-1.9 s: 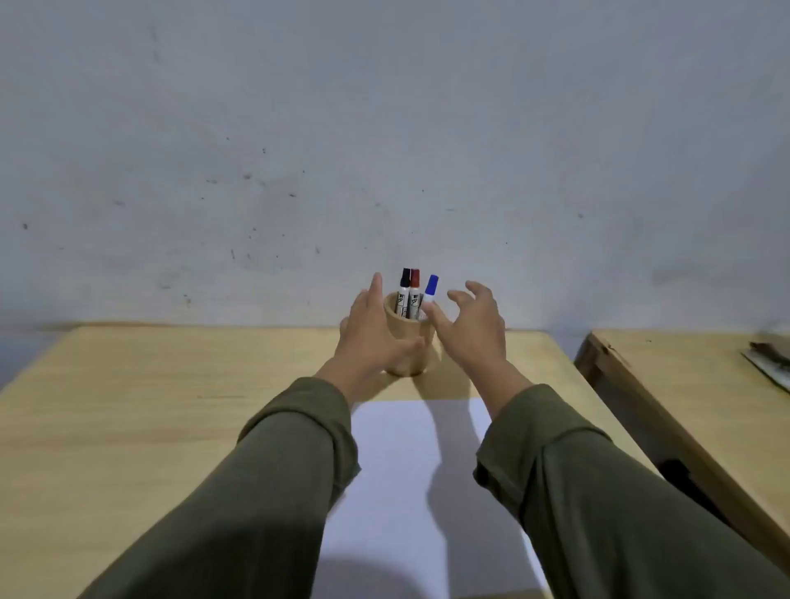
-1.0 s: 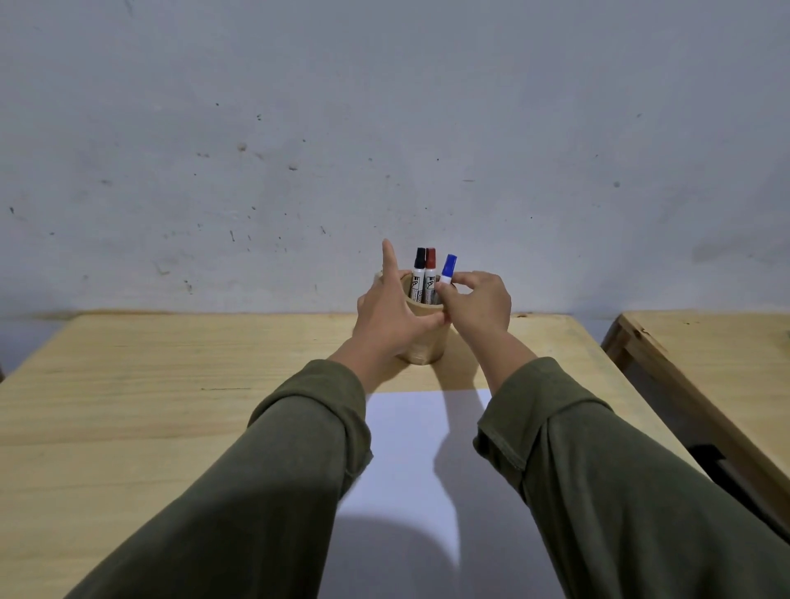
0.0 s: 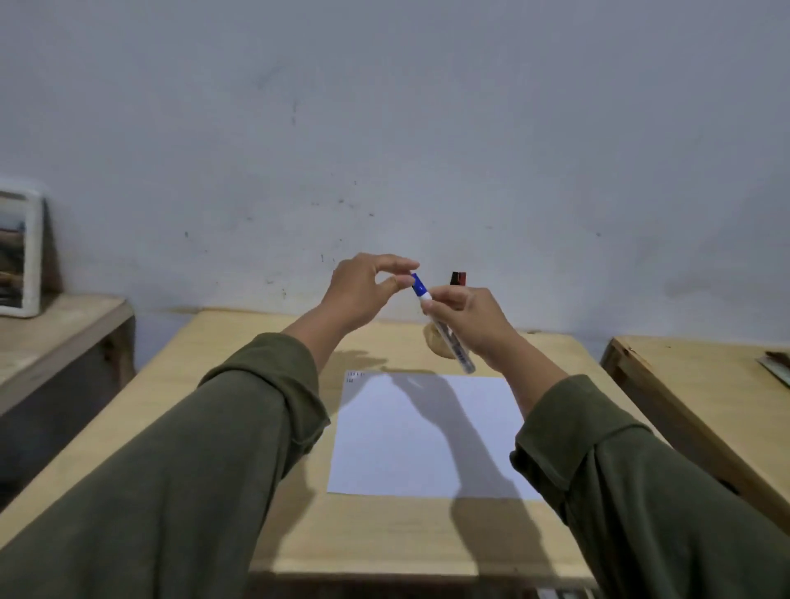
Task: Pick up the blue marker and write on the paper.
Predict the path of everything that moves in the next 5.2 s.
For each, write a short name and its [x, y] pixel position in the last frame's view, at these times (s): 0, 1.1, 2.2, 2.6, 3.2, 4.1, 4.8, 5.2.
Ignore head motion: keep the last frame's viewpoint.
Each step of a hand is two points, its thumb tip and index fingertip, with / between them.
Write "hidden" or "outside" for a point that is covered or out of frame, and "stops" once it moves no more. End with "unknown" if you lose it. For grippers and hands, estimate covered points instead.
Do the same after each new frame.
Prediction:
blue marker: [443, 326] [421, 346] [401, 343] [399, 351] [395, 355] [397, 355] [416, 343] [432, 320]
blue marker cap: [418, 285] [326, 315] [322, 376] [322, 376] [322, 376] [322, 376] [327, 382] [356, 324]
left hand: [412, 276]/[418, 265] [328, 309]/[332, 310] [352, 392]/[309, 345] [353, 391]/[302, 344] [348, 393]/[299, 363] [349, 393]/[300, 364] [322, 371]/[330, 368] [342, 324]/[351, 319]
right hand: [422, 300]/[417, 300] [409, 338]/[404, 337] [392, 353]/[386, 333] [380, 356]/[377, 364] [375, 362]/[371, 372] [378, 361]/[373, 371] [391, 343]/[390, 348] [404, 316]/[401, 322]

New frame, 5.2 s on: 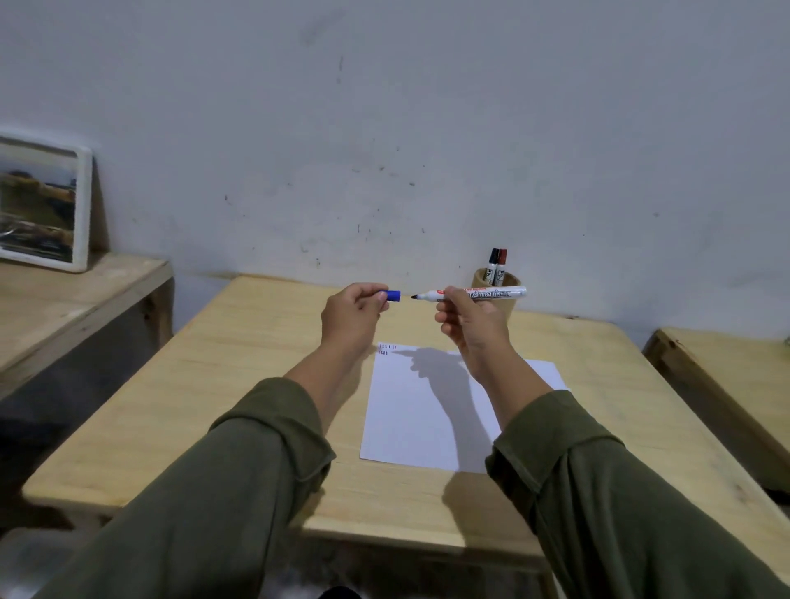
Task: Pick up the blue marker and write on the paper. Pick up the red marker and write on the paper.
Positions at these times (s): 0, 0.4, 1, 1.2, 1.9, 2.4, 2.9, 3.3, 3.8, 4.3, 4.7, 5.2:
blue marker: [474, 294] [487, 286] [502, 282] [498, 280] [507, 256] [532, 240] [517, 265] [510, 271] [503, 271] stops
red marker: [500, 268] [500, 268] [500, 268] [500, 268] [500, 268] [500, 268] [500, 268] [500, 268] [498, 269] [510, 237] [506, 223] [455, 340]
blue marker cap: [393, 295] [419, 287] [448, 286] [445, 286] [497, 234] [551, 212] [525, 250] [512, 262] [506, 260] stops
red marker cap: [502, 257] [502, 257] [502, 257] [502, 257] [502, 257] [502, 257] [502, 257] [502, 257] [500, 258] [519, 214] [522, 191] [444, 293]
left hand: [378, 294]/[387, 289] [407, 287]/[413, 283] [432, 280]/[441, 283] [428, 282]/[437, 284] [473, 232]/[472, 219] [509, 292]/[467, 255] [514, 289]/[476, 258] [512, 291]/[476, 261] [515, 290]/[478, 262] [515, 292]/[472, 259] [481, 278]/[444, 248] [440, 279]/[445, 270]
right hand: [443, 289]/[440, 295] [455, 279]/[452, 285] [472, 274]/[470, 282] [469, 274]/[464, 283] [495, 264]/[500, 274] [526, 232]/[529, 237] [506, 268]/[505, 275] [503, 277]/[516, 262] [488, 263]/[498, 268] [506, 218]/[512, 220] [509, 199]/[510, 203] [440, 309]/[439, 307]

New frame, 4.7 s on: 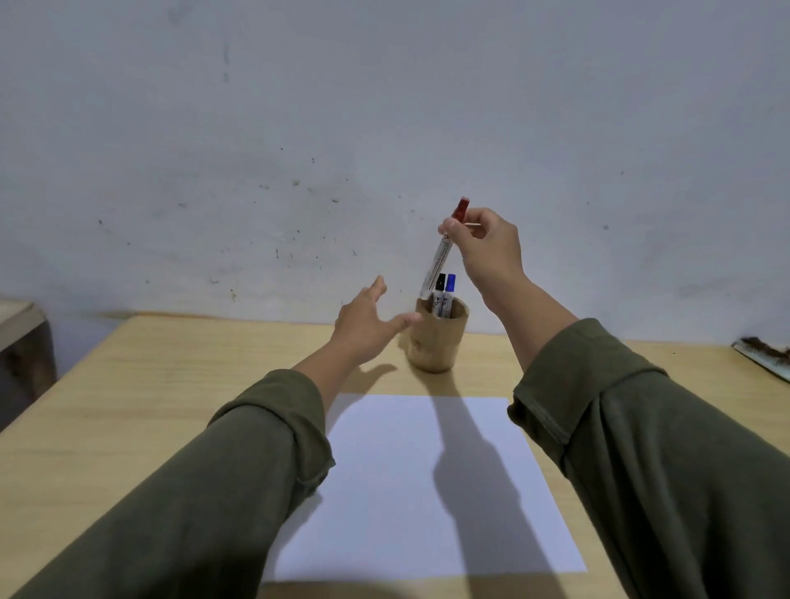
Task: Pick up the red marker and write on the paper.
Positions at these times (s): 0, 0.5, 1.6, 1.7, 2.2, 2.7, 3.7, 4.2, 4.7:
red marker: [443, 249] [364, 461] [339, 456] [343, 446] [427, 381] [374, 412] [344, 404] [341, 398] [342, 397]
red marker cap: [460, 210] [366, 350] [310, 337] [314, 340] [266, 354] [254, 422] [268, 411] stops
left hand: [420, 311]/[379, 274] [358, 334]/[366, 319] [314, 327]/[327, 325] [318, 324]/[330, 325] [257, 340]/[280, 354] [270, 428]/[272, 423] [303, 459]/[304, 432] stops
right hand: [447, 219]/[448, 222] [363, 367]/[364, 363] [364, 395]/[319, 364] [350, 384]/[321, 356] [417, 323]/[401, 325] [366, 374]/[368, 376] [343, 383]/[339, 392] [335, 384]/[335, 392] [334, 386]/[336, 393]

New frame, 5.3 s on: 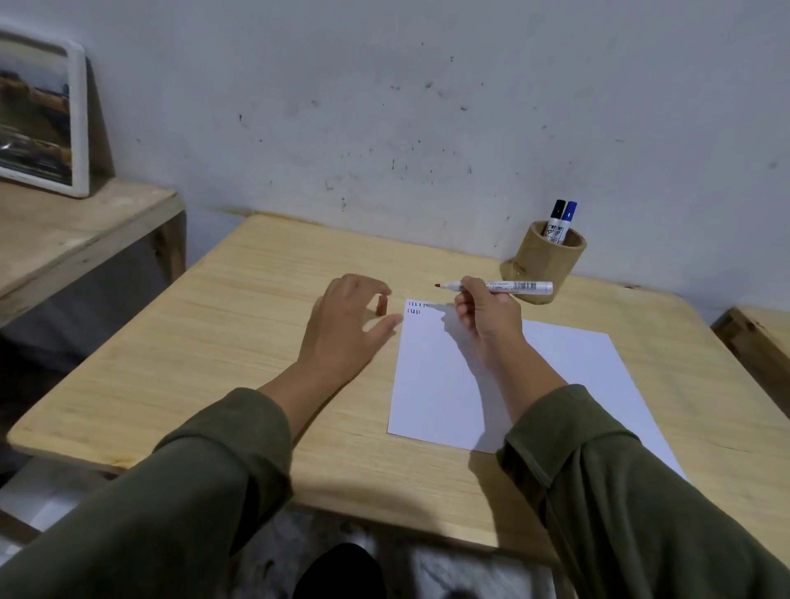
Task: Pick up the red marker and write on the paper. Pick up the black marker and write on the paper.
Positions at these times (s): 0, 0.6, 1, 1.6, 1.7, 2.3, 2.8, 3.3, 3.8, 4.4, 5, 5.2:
red marker: [496, 287] [530, 266] [601, 216] [606, 210] [606, 210] [577, 204] [608, 181] [652, 166] [604, 201] [589, 215] [582, 209] [582, 209]
red marker cap: [381, 305] [409, 275] [474, 211] [500, 217] [502, 219] [495, 206] [568, 158] [672, 138] [609, 182] [590, 205] [580, 204] [580, 204]
left hand: [398, 317]/[390, 294] [398, 272]/[404, 265] [464, 209]/[464, 205] [490, 214]/[491, 214] [492, 215]/[494, 218] [479, 196]/[483, 200] [546, 169]/[537, 141] [580, 256]/[524, 203] [582, 256]/[523, 202] [591, 254]/[526, 208] [555, 237]/[536, 214] [552, 240]/[540, 218]
right hand: [462, 281]/[462, 288] [485, 259]/[485, 267] [524, 211]/[534, 222] [519, 211]/[520, 217] [520, 212]/[523, 219] [527, 199]/[579, 218] [580, 211]/[582, 205] [614, 184]/[607, 189] [569, 227]/[563, 225] [569, 224]/[569, 222] [561, 210]/[567, 185] [561, 209]/[558, 191]

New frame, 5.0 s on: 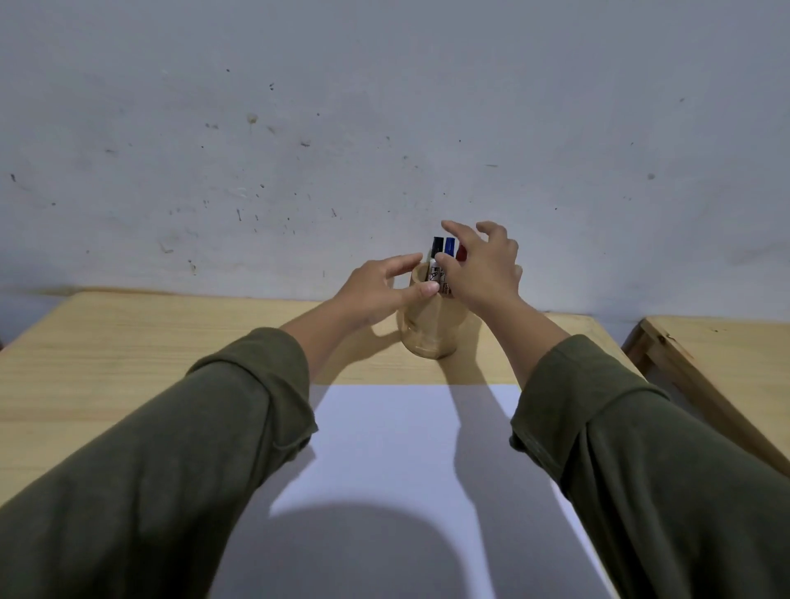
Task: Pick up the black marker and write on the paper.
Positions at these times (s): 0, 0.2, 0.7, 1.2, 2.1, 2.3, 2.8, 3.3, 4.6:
black marker: [434, 264] [434, 264] [435, 267] [441, 223] [252, 571] [175, 518] [227, 351] [278, 394] [378, 396]
black marker cap: [437, 247] [437, 247] [439, 248] [455, 181] [265, 313] [201, 302] [188, 318] [239, 347] [114, 396]
left hand: [437, 285]/[420, 255] [435, 288]/[424, 259] [437, 287]/[428, 257] [412, 261]/[399, 236] [275, 279]/[289, 276] [202, 280]/[224, 283] [195, 290]/[213, 319] [236, 324]/[264, 336] [143, 374]/[151, 375]
right hand: [442, 249]/[447, 218] [443, 247]/[439, 226] [430, 254]/[438, 246] [444, 187]/[446, 194] [279, 302]/[274, 301] [287, 339]/[256, 301] [298, 353]/[264, 283] [296, 323]/[285, 326] [380, 314]/[370, 321]

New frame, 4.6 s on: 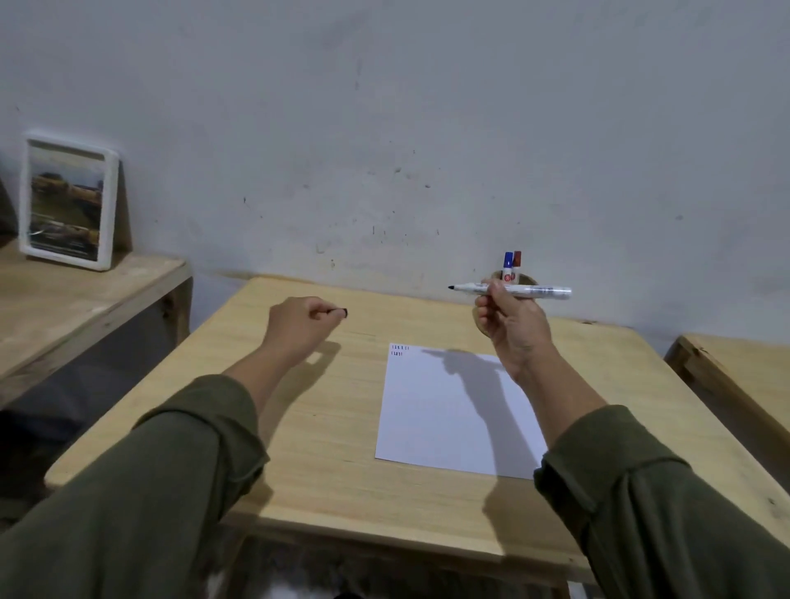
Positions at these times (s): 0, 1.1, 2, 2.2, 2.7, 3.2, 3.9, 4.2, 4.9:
black marker: [512, 290] [464, 327] [454, 332] [450, 333] [448, 332] [459, 330] [477, 308] [494, 299] [499, 287]
black marker cap: [341, 312] [353, 348] [353, 348] [353, 348] [353, 348] [353, 348] [395, 310] [423, 297] [443, 291]
left hand: [342, 310]/[341, 313] [408, 378]/[394, 348] [406, 389]/[385, 358] [406, 389]/[386, 356] [405, 389]/[386, 357] [395, 374]/[379, 345] [389, 311]/[394, 304] [415, 300]/[422, 293] [434, 291]/[441, 288]
right hand: [488, 283]/[483, 285] [435, 326]/[434, 327] [428, 333]/[424, 339] [424, 335]/[421, 340] [423, 338]/[418, 345] [433, 329]/[431, 337] [447, 304]/[445, 308] [460, 293]/[459, 298] [463, 282]/[461, 289]

